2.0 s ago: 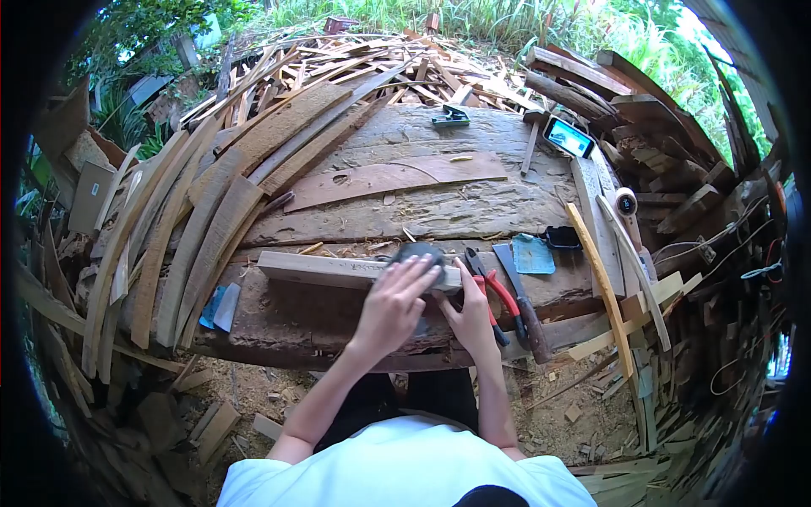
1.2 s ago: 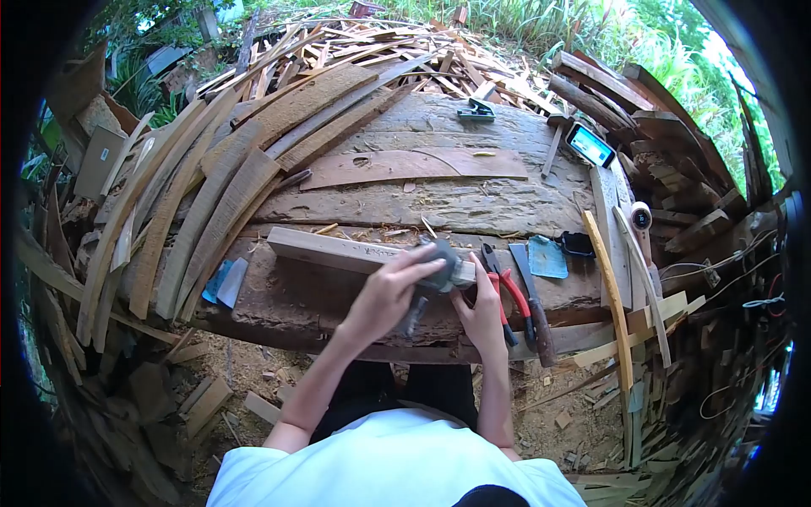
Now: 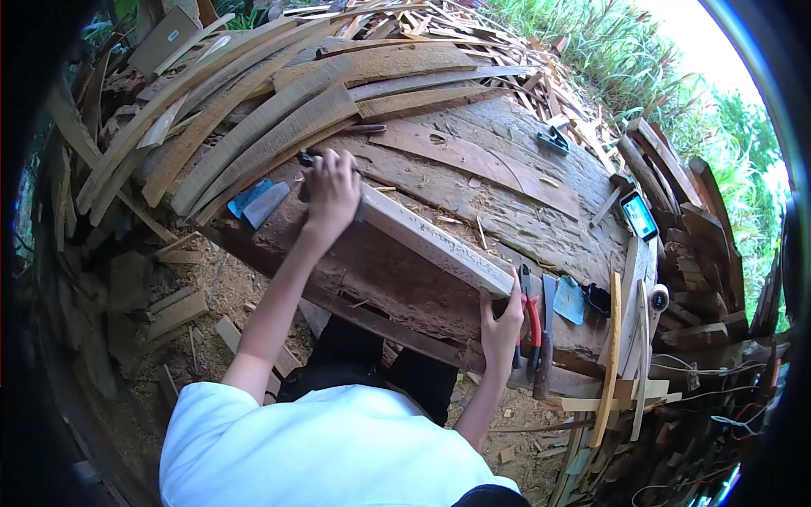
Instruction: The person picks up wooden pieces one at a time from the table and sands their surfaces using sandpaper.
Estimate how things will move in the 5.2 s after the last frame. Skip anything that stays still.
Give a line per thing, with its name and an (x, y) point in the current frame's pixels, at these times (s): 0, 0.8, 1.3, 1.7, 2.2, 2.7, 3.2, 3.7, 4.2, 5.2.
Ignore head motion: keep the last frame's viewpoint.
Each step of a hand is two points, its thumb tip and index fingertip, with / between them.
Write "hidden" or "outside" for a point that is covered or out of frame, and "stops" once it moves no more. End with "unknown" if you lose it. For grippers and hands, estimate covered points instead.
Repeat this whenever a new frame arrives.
thick grey-brown wooden piece with mortise holes: (416, 234) (417, 225) (428, 241) (434, 252) (420, 244) (424, 246) (419, 239) (424, 242) (435, 246) (427, 258)
dark folded sandpaper: (322, 172) (419, 225) (375, 186) (394, 219) (476, 287) (421, 240) (451, 267) (438, 247) (399, 224) (411, 239)
left hand: (355, 172)/(348, 164) (436, 225)/(440, 212) (399, 185)/(404, 183) (414, 221)/(422, 218) (507, 310)/(529, 289) (445, 261)/(466, 243) (470, 292)/(496, 273) (456, 269)/(478, 251) (416, 231)/(434, 214) (444, 257)/(451, 240)
right hand: (484, 290)/(514, 269) (481, 294)/(504, 275) (491, 298)/(498, 287) (522, 295)/(507, 289) (551, 310)/(524, 289) (546, 304)/(504, 291) (545, 302)/(507, 288) (536, 297)/(501, 295) (509, 296)/(504, 296) (523, 296)/(521, 282)

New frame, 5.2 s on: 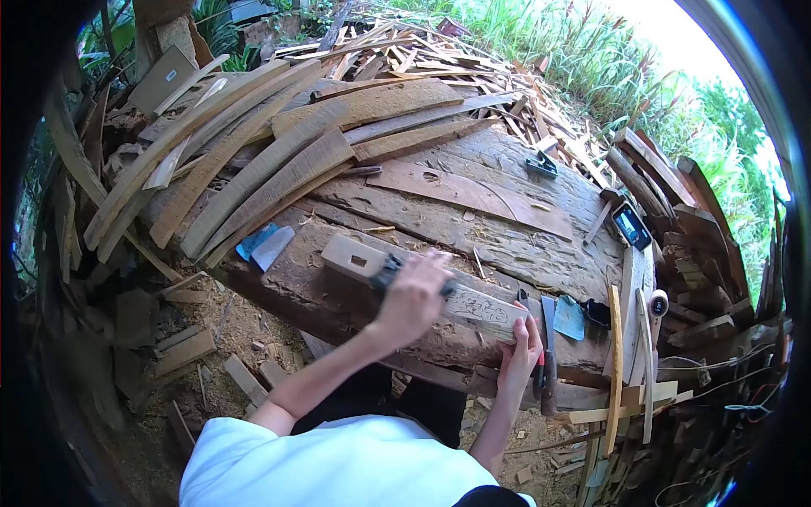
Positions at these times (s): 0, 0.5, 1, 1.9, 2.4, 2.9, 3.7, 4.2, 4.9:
dark folded sandpaper: (412, 275) (404, 243) (393, 277) (408, 285) (468, 306) (399, 279) (464, 312) (471, 311) (452, 288)
left hand: (444, 289)/(449, 273) (395, 244)/(401, 207) (409, 302)/(410, 264) (415, 278)/(414, 255) (484, 308)/(482, 283) (404, 260)/(398, 243) (477, 299)/(473, 279) (478, 334)/(483, 288) (427, 308)/(461, 298)
right hand: (521, 319)/(518, 306) (519, 320)/(515, 307) (519, 319)/(514, 307) (517, 321)/(510, 309) (528, 319)/(514, 308) (549, 323)/(511, 315) (540, 318)/(504, 313) (543, 321)/(503, 317) (545, 322)/(507, 317)

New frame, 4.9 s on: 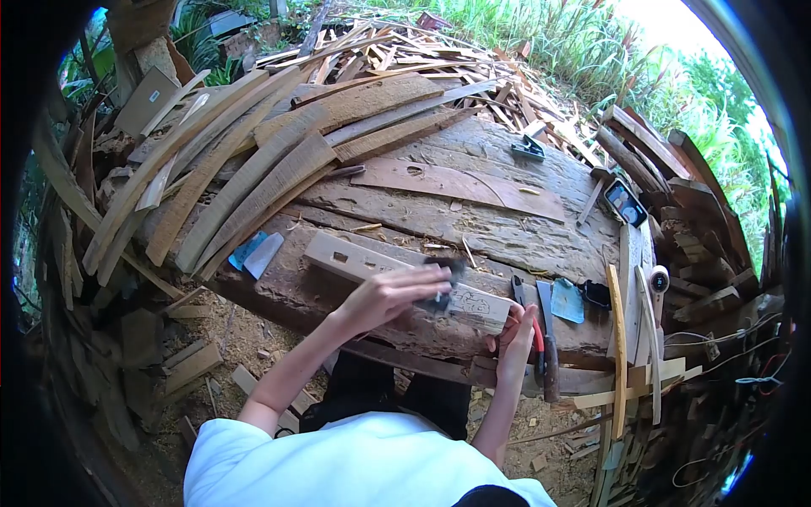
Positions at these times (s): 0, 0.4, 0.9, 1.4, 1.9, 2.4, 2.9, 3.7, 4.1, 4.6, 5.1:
thick grey-brown wooden piece with mortise holes: (411, 281) (403, 278) (407, 283) (420, 287) (425, 291) (407, 280) (411, 285) (411, 284) (408, 280) (414, 286) (420, 279)
dark folded sandpaper: (440, 280) (442, 278) (491, 298) (401, 252) (405, 259) (431, 263) (358, 246) (379, 242) (316, 231) (342, 239) (347, 236)
left hand: (417, 301)/(450, 289) (446, 314)/(465, 288) (490, 322)/(503, 298) (419, 273)/(416, 254) (421, 286)/(423, 262) (446, 293)/(449, 269) (375, 267)/(374, 246) (396, 267)/(394, 245) (331, 248)/(328, 231) (364, 258)/(352, 245) (381, 277)/(368, 246)
right hand: (539, 307)/(500, 304) (536, 306)/(497, 305) (550, 311)/(512, 300) (546, 309)/(504, 304) (541, 308)/(502, 306) (540, 308)/(502, 308) (540, 307)/(502, 308) (511, 308)/(497, 302) (481, 332)/(504, 311) (503, 312)/(500, 325) (556, 321)/(547, 332)

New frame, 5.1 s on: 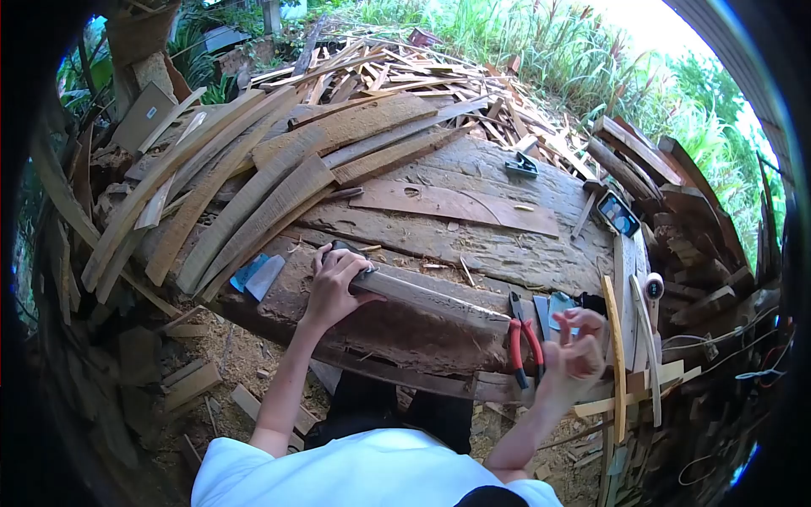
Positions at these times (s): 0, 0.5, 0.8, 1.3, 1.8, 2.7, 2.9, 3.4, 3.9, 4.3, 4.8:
dark folded sandpaper: (348, 259) (348, 259) (348, 259) (350, 258) (349, 258) (348, 259) (347, 260) (434, 286) (415, 278) (394, 265) (453, 293)
right hand: (555, 335)/(546, 346) (676, 430)/(616, 489) (669, 430)/(598, 483) (687, 426)/(644, 474) (709, 404)/(699, 434) (480, 318)/(511, 280) (489, 337)/(526, 296) (477, 339)/(494, 316) stops

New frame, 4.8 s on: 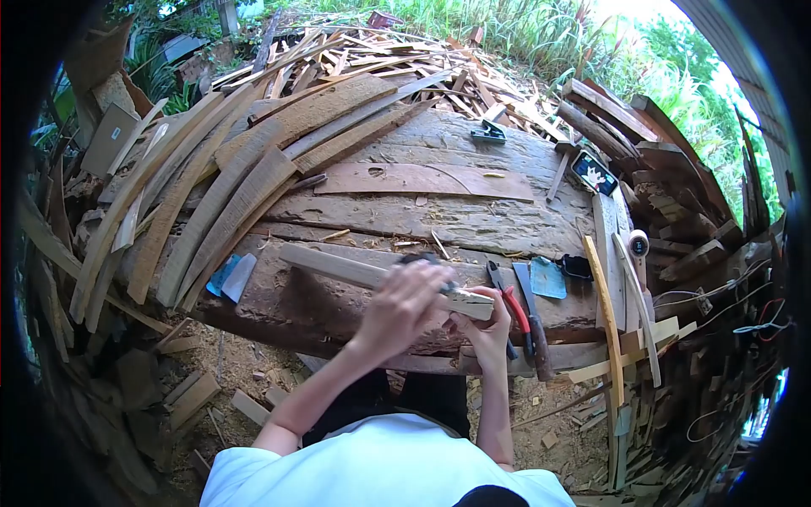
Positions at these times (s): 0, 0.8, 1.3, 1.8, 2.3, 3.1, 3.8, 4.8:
thick grey-brown wooden piece with mortise holes: (383, 279) (384, 282) (389, 279) (397, 287) (385, 280) (391, 284) (393, 285) (398, 289)
dark folded sandpaper: (423, 269) (443, 275) (283, 239) (330, 250) (427, 277) (466, 296) (477, 299) (356, 255)
left hand: (443, 300)/(447, 275) (467, 310)/(469, 289) (287, 241)/(289, 238) (352, 257)/(353, 253) (464, 332)/(474, 306) (479, 333)/(482, 314) (488, 339)/(492, 317) (376, 274)/(375, 270)
right hand: (455, 314)/(470, 290) (456, 310)/(475, 289) (458, 311)/(469, 289) (490, 299)/(472, 292) (520, 301)/(479, 289) (533, 307)/(489, 294) (530, 308)/(487, 295) (529, 305)/(480, 298)

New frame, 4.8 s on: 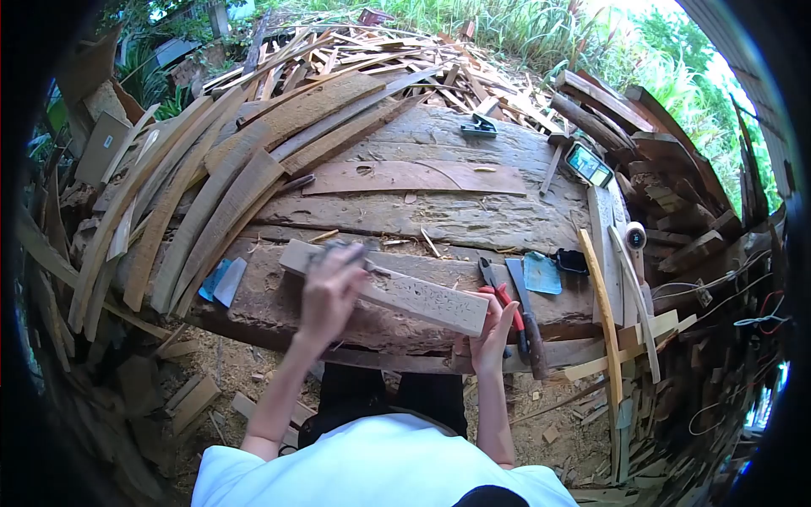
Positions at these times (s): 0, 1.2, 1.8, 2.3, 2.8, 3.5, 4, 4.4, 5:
thick grey-brown wooden piece with mortise holes: (388, 289) (390, 290) (366, 291) (177, 209) (204, 194) (201, 209) stops
dark folded sandpaper: (343, 256) (304, 251) (277, 280) (154, 272) (162, 256) (166, 284) (229, 275) stops
thin curved yellow wooden strip: (607, 313) (607, 313) (607, 313) (607, 313) (607, 313) (607, 313) (607, 313) (607, 303) (424, 307)
left hand: (363, 275)/(363, 271) (338, 273)/(321, 238) (302, 307)/(284, 273) (178, 266)/(149, 260) (183, 253)/(156, 244) (170, 269)/(163, 270) (237, 269)/(230, 270) stops
right hand: (521, 302)/(470, 297) (485, 299)/(471, 296) (515, 293)/(483, 277) (493, 290)/(469, 283) (491, 289)/(466, 285) (551, 316)/(533, 305) (635, 378)/(625, 385) (634, 370)/(625, 359) (562, 310)/(540, 312)

